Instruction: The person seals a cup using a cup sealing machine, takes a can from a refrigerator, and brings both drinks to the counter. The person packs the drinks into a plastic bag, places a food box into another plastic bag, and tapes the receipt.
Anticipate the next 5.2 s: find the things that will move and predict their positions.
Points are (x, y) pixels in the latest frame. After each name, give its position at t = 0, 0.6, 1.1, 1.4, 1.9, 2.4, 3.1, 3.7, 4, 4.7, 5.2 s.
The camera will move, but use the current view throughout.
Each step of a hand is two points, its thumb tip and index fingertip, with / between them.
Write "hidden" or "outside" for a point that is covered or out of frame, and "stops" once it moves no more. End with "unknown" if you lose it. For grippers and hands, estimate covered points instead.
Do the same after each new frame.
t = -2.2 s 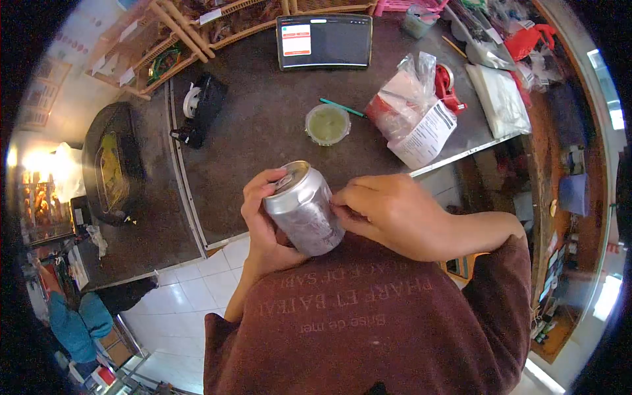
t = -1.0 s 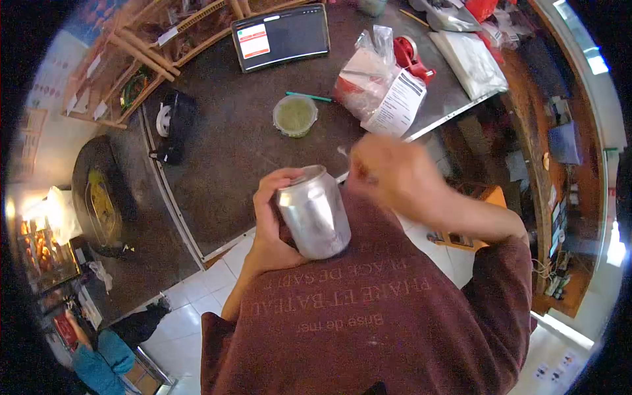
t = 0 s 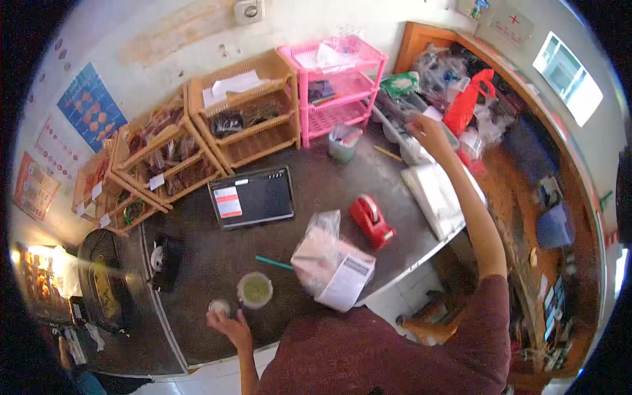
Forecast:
narrow clear plastic bag: (331, 54) (339, 46) (383, 35) (409, 32) (377, 182) (275, 285) (225, 332) (239, 337) (239, 341) (212, 324) (213, 323)
left hand: (237, 312)/(217, 310) (338, 85)/(332, 55) (323, 68)/(324, 56) (334, 77)/(319, 60) (321, 247)/(327, 211) (249, 317)/(257, 311) (251, 323)/(245, 318) (250, 334)/(238, 320) (257, 336)/(245, 326) (227, 319)/(209, 316) (210, 314)/(206, 319)
right hand: (409, 127)/(411, 121) (341, 63)/(338, 62) (401, 34)/(398, 29) (460, 17)/(445, 16) (434, 95)/(419, 104) (349, 199)/(345, 212) (259, 342)/(262, 320) (260, 321)/(257, 313) (260, 324)/(256, 313) (248, 314)/(248, 307) (235, 319)/(236, 306)

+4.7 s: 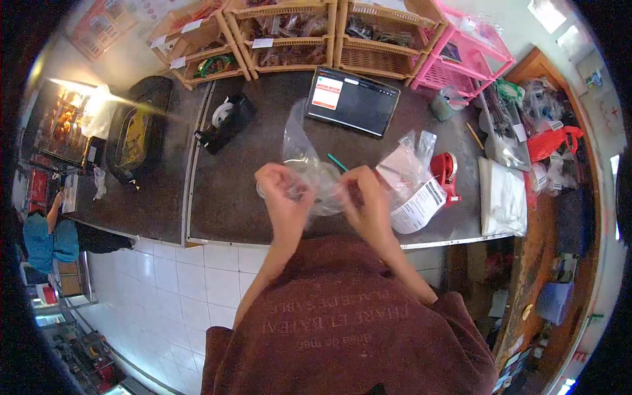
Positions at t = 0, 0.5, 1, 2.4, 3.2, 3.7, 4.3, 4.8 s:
silver drink can: (263, 188) (263, 188) (263, 188) (263, 188) (263, 188) (263, 188) (262, 178) (313, 196)
sealed plastic cup of green drink: (321, 185) hidden hidden (313, 183) (322, 184) (313, 203) (319, 209) (319, 209)
narrow clear plastic bag: (309, 173) (304, 176) (295, 176) (287, 170) (316, 182) (309, 203) stops
left hand: (308, 184)/(291, 171) (288, 172)/(279, 176) (266, 169)/(255, 170) (271, 187)/(279, 173) (309, 190)/(320, 181) (285, 197)/(296, 203) (295, 218)/(295, 218) (300, 218)/(287, 195)
right hand: (341, 186)/(347, 178) (318, 188)/(327, 174) (314, 171)/(325, 164) (331, 201)/(327, 156) (323, 214)/(333, 173) (309, 216)/(324, 181) (270, 189)/(261, 165) (320, 206)/(316, 175)

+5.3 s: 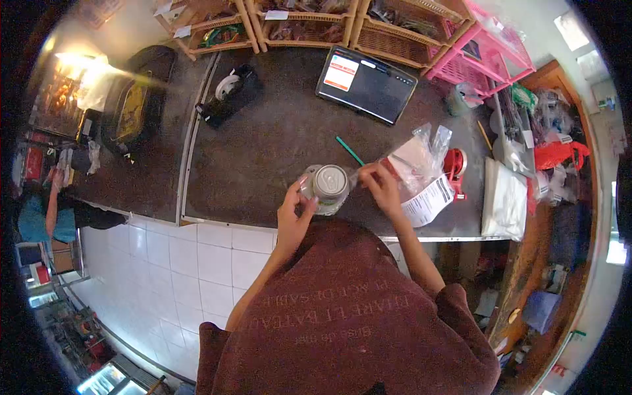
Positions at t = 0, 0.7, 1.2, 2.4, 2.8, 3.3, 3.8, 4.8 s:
narrow clear plastic bag: (326, 191) (340, 194) (335, 191) (331, 191) (329, 186) (330, 182) (330, 178) (336, 190)
left hand: (314, 202)/(305, 178) (325, 174)/(332, 148) (325, 163)/(318, 144) (316, 171)/(308, 174) (312, 160)/(307, 169) (309, 152)/(316, 161) (284, 154)/(278, 159) (334, 180)/(327, 173)
right hand: (362, 178)/(363, 175) (354, 154)/(352, 145) (335, 165)/(332, 164) (329, 189)/(327, 185) (322, 192)/(320, 185) (329, 169)/(324, 158) (371, 193)/(366, 190) (333, 176)/(350, 176)

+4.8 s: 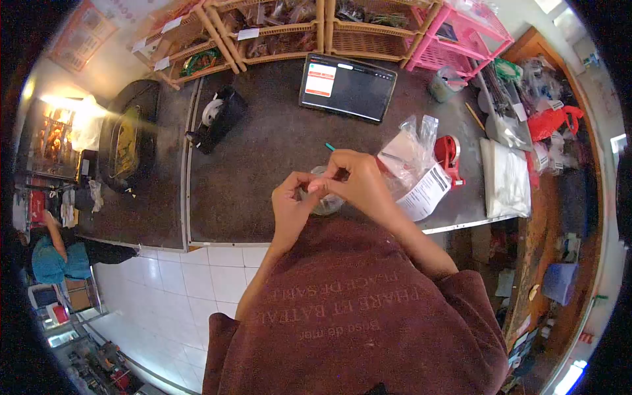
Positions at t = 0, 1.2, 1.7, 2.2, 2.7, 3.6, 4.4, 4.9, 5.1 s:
silver drink can: (325, 197) (325, 197) (372, 204) (380, 183) (391, 170) (402, 170) hidden hidden hidden
sealed plastic cup of green drink: (327, 202) (327, 202) (370, 211) (374, 193) (378, 187) (394, 181) (395, 173) (370, 176) (377, 171)
narrow clear plastic bag: (325, 197) (329, 212) (372, 202) (377, 189) (383, 179) (397, 176) (397, 169) (373, 173) (380, 168)
bagged red and white food box with receipt: (412, 173) (412, 173) (409, 175) (420, 174) (433, 170) (433, 170) (430, 167) (416, 173) (420, 169)
left hand: (323, 188)/(315, 182) (320, 205)/(320, 200) (349, 183)/(377, 180) (413, 170)/(412, 165) (435, 144)/(416, 134) (435, 152)/(430, 142) (409, 158)/(418, 162) (403, 158)/(401, 151) (414, 162)/(422, 160)
right hand: (319, 185)/(335, 182) (329, 193)/(333, 197) (409, 140)/(425, 136) (442, 158)/(444, 152) (460, 151)/(450, 150) (453, 153)/(446, 138) (454, 77)/(451, 74) (439, 73)/(441, 72) (449, 67)/(450, 65)

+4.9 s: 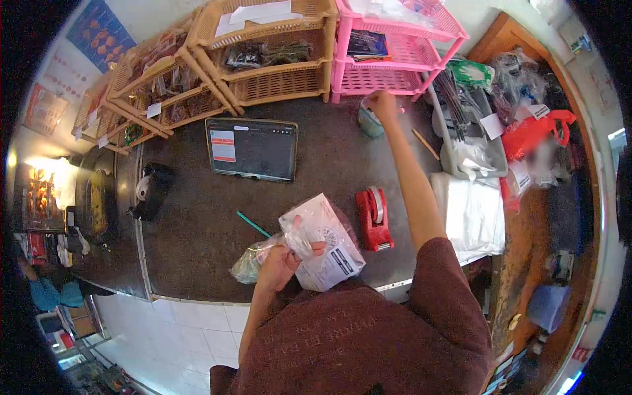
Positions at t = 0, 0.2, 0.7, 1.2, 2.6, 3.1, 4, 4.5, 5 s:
sealed plastic cup of green drink: (250, 265) (248, 265) (246, 273) (245, 279) (262, 288) (233, 285) (230, 284) stops
narrow clear plastic bag: (254, 261) (252, 261) (248, 270) (247, 275) (264, 283) (234, 282) (230, 283) stops
bagged red and white food box with receipt: (322, 243) (320, 244) (321, 250) (319, 258) (308, 288) (305, 271) (302, 274) (300, 278) (295, 281)
thin white zip tie: hidden (383, 98) (389, 104) (347, 232) (276, 258) (275, 233) (273, 235) (276, 240) (281, 242)
left hand: (287, 242)/(295, 227) (296, 248)/(310, 243) (302, 252)/(311, 247) (306, 248)/(309, 231) (259, 266)/(256, 258) (269, 239)/(270, 235) (272, 246)/(268, 239) (277, 247)/(278, 246) (280, 252)/(275, 247)
right hand: (367, 102)/(370, 100) (375, 94)/(378, 90) (399, 99)/(402, 101) (359, 228)/(365, 225) (274, 261)/(266, 255) (282, 237)/(278, 230) (279, 240)/(278, 234) (282, 240)/(283, 238) (287, 236)/(289, 232)

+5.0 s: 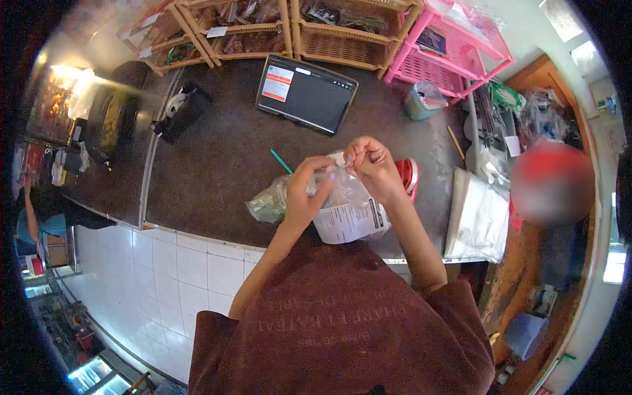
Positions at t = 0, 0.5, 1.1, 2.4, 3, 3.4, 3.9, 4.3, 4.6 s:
sealed plastic cup of green drink: (266, 204) (262, 198) (261, 188) (527, 293) hidden hidden hidden hidden hidden
narrow clear plastic bag: (270, 201) (271, 196) (269, 188) (535, 293) hidden hidden hidden (557, 231) (556, 228)
bagged red and white food box with receipt: (349, 204) (346, 203) (345, 200) (531, 316) (526, 279) (528, 277) (540, 252) (542, 244) (540, 243)
thin white zip tie: (343, 164) (349, 168) (349, 172) (578, 311) (558, 286) hidden hidden hidden hidden
left hand: (334, 177)/(331, 170) (343, 175)/(340, 170) (340, 176)/(340, 171) (456, 278)/(459, 269) (466, 264)/(466, 254) (459, 256)/(459, 248) (396, 229)/(393, 217) (408, 224)/(405, 212) (415, 223)/(412, 212)
right hand: (354, 156)/(357, 153) (357, 161)/(360, 162) (357, 161)/(354, 164) (572, 307)/(567, 307) (558, 280)/(554, 278) (563, 274)/(559, 274) (574, 246)/(572, 249) (568, 240)/(569, 240) (563, 239)/(566, 240)

